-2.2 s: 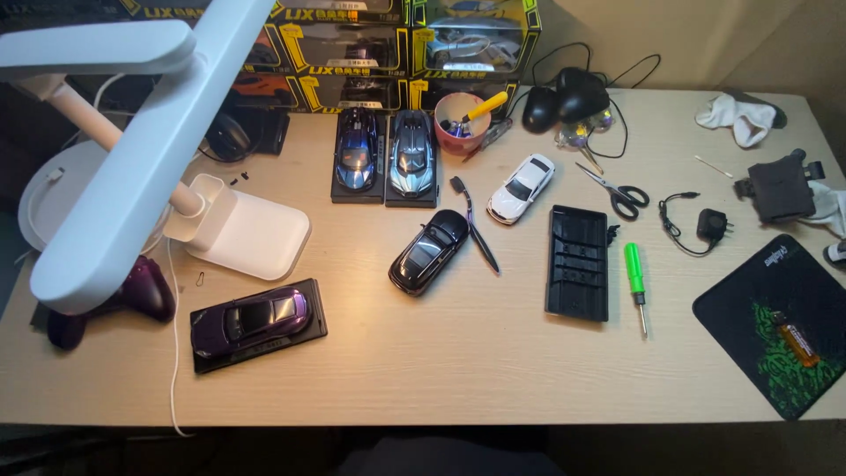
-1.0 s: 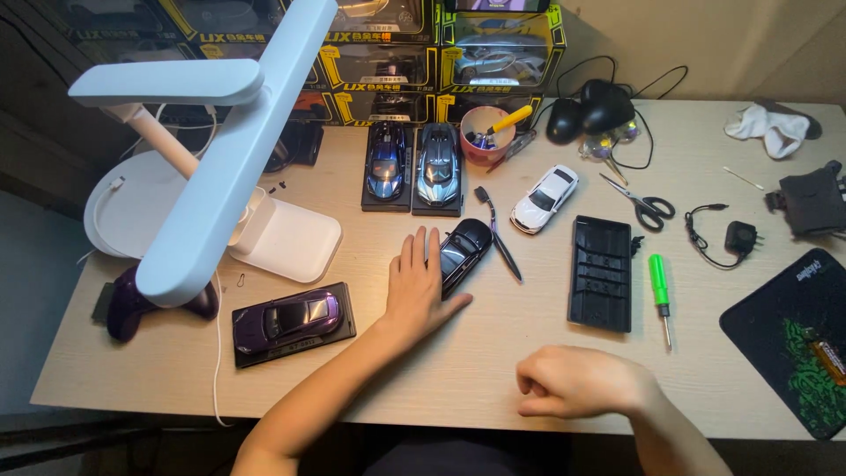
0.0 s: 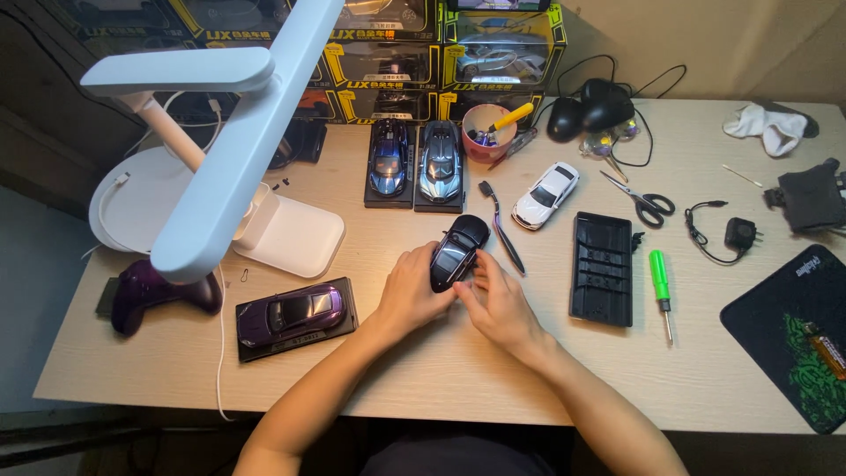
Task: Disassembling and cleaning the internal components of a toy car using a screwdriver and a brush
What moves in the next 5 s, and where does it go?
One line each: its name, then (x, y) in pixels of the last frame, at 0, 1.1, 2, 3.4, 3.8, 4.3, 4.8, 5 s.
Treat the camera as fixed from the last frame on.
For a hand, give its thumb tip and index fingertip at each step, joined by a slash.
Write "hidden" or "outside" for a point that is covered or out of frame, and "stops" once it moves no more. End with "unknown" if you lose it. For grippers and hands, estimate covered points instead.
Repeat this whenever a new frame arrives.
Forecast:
black toy car body shell: (457, 253) (458, 264) (477, 253) (465, 259) (448, 254) stops
left hand: (461, 287)/(436, 246) (447, 250)/(424, 235) (452, 270)/(425, 236) (445, 269)/(430, 245) (445, 269)/(430, 245) (440, 265)/(422, 243) (436, 257)/(418, 246) (437, 255)/(424, 248)
right hand: (458, 286)/(477, 254) (463, 289)/(480, 245) (476, 270)/(492, 240) (466, 278)/(485, 241) (453, 292)/(460, 277) (450, 303)/(454, 297) (436, 324)/(446, 291) (434, 332)/(441, 295)

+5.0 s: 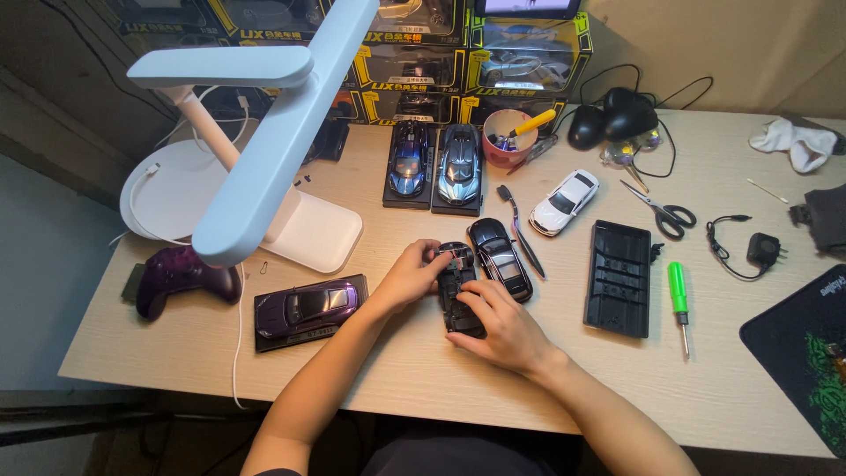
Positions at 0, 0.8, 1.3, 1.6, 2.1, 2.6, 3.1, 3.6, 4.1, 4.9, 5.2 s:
toy car chassis with wiring: (460, 284) (464, 265) (470, 260) (473, 260) (479, 263) (480, 270) (463, 259) stops
black toy car interior insert: (461, 303) (470, 280) (479, 272) (484, 271) (491, 276) (492, 283) (471, 271) stops
left hand: (454, 256)/(442, 248) (453, 258)/(460, 234) (458, 272)/(458, 229) (465, 273)/(458, 232) (470, 283)/(460, 236) (481, 300)/(469, 238) (472, 287)/(460, 240) (469, 287)/(459, 244) (467, 288)/(460, 245) (466, 286)/(470, 265) (467, 291)/(472, 274)
right hand: (449, 331)/(458, 295) (470, 307)/(477, 290) (488, 295)/(496, 267) (489, 294)/(503, 258) (484, 294)/(502, 258) (488, 309)/(504, 246) (478, 293)/(473, 226) (471, 293)/(470, 237) (469, 290)/(471, 243) (472, 288)/(476, 228) (477, 297)/(475, 232)

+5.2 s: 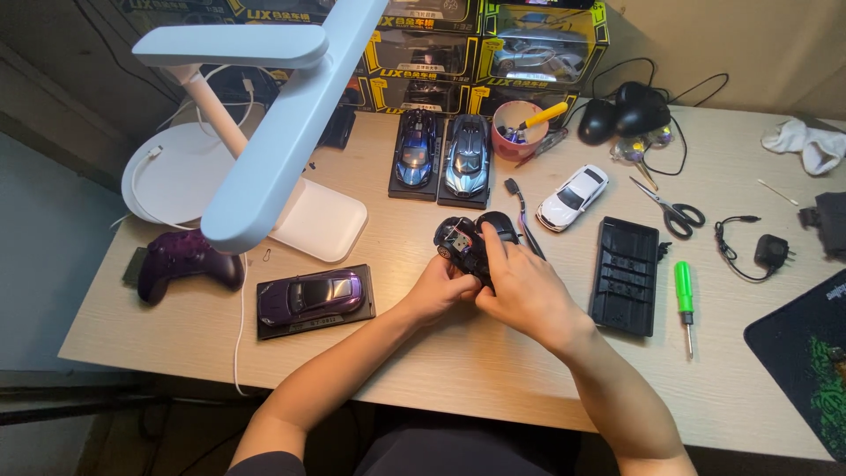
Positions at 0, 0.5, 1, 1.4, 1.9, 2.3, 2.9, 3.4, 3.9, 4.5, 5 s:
toy car chassis with wiring: (467, 251) (464, 251) (471, 254) (471, 249) (460, 246) (458, 250) (459, 251) (417, 234) (431, 239) (434, 245) (439, 248)
black toy car interior insert: (478, 263) (474, 264) (487, 265) (486, 261) (475, 258) (474, 264) (521, 261) (485, 296) (466, 288) (477, 300) (477, 300)
purple and black toothbrush: (524, 225) (524, 225) (524, 225) (524, 225) (524, 225) (524, 225) (524, 225) (524, 225) (524, 225) (525, 222) (543, 211)
left hand: (475, 284)/(481, 267) (473, 285)/(477, 270) (474, 281)/(476, 265) (482, 282)/(484, 247) (478, 283)/(485, 251) (477, 281)/(480, 228) (465, 244)/(473, 234) (398, 204)/(426, 210) (426, 211)/(441, 217) (408, 207)/(453, 216) (414, 209)/(461, 222)
right hand: (488, 290)/(487, 224) (480, 283)/(483, 236) (495, 294)/(503, 242) (496, 291)/(501, 242) (504, 287)/(489, 244) (507, 289)/(489, 246) (533, 279)/(523, 234) (486, 321)/(501, 301) (456, 314)/(477, 287) (534, 245)/(540, 237) (547, 226)/(552, 222)

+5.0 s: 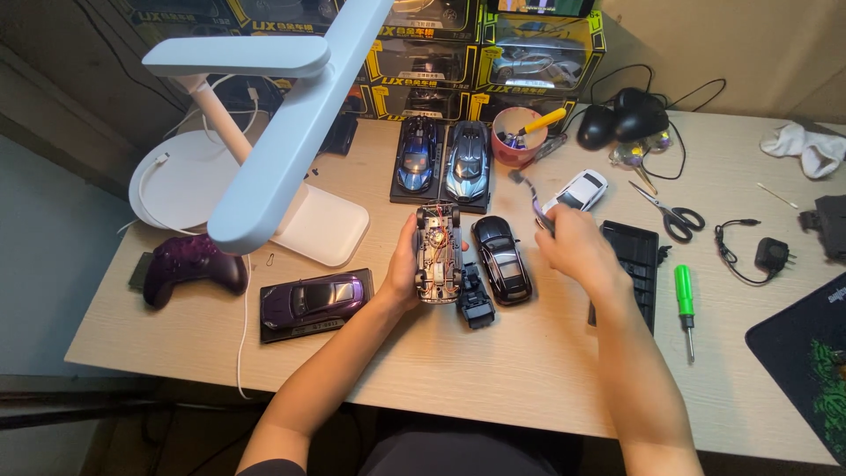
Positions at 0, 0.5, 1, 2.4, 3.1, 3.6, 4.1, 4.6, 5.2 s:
purple and black toothbrush: (541, 216) (618, 165) (522, 237) (513, 278) (513, 281) (519, 257) (517, 280) (516, 276) (522, 261)
left hand: (414, 214)/(460, 227) (433, 225)/(469, 234) (428, 232)/(456, 229) (429, 228)/(452, 237) (433, 232)/(450, 240) stops
right hand: (545, 230)/(550, 226) (599, 201)/(618, 148) (534, 255)/(503, 220) (516, 288)/(476, 266) (519, 290)/(479, 268) (522, 273)/(486, 247) (524, 287)/(484, 269) (523, 284)/(484, 264) (527, 272)/(492, 244)

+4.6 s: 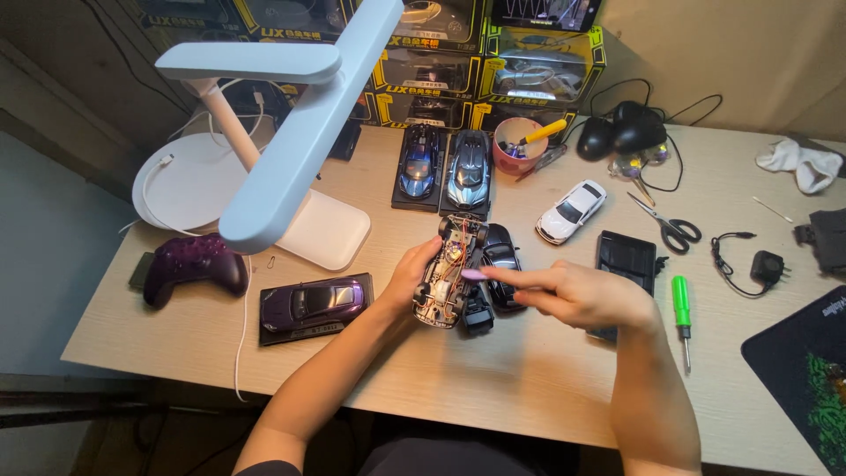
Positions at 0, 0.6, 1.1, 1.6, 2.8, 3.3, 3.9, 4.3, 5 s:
toy car chassis with wiring: (448, 270) (448, 268) (451, 272) (451, 271) (456, 253) stops
purple and black toothbrush: (518, 280) (524, 265) (524, 285) (527, 275) (543, 236) (525, 235) (508, 246) (499, 252) (498, 254)
left hand: (441, 240)/(457, 251) (439, 239)/(455, 248) (446, 240)/(462, 254) (440, 238)/(460, 248) (429, 233)/(480, 241) (436, 245)/(477, 226) (432, 260)/(471, 227) stops
right hand: (524, 289)/(486, 268) (528, 277)/(494, 249) (533, 294)/(493, 275) (533, 288)/(497, 261) (563, 273)/(550, 229) (556, 265)/(532, 231) (539, 264)/(508, 241) (528, 276)/(495, 259) (526, 282)/(495, 264)

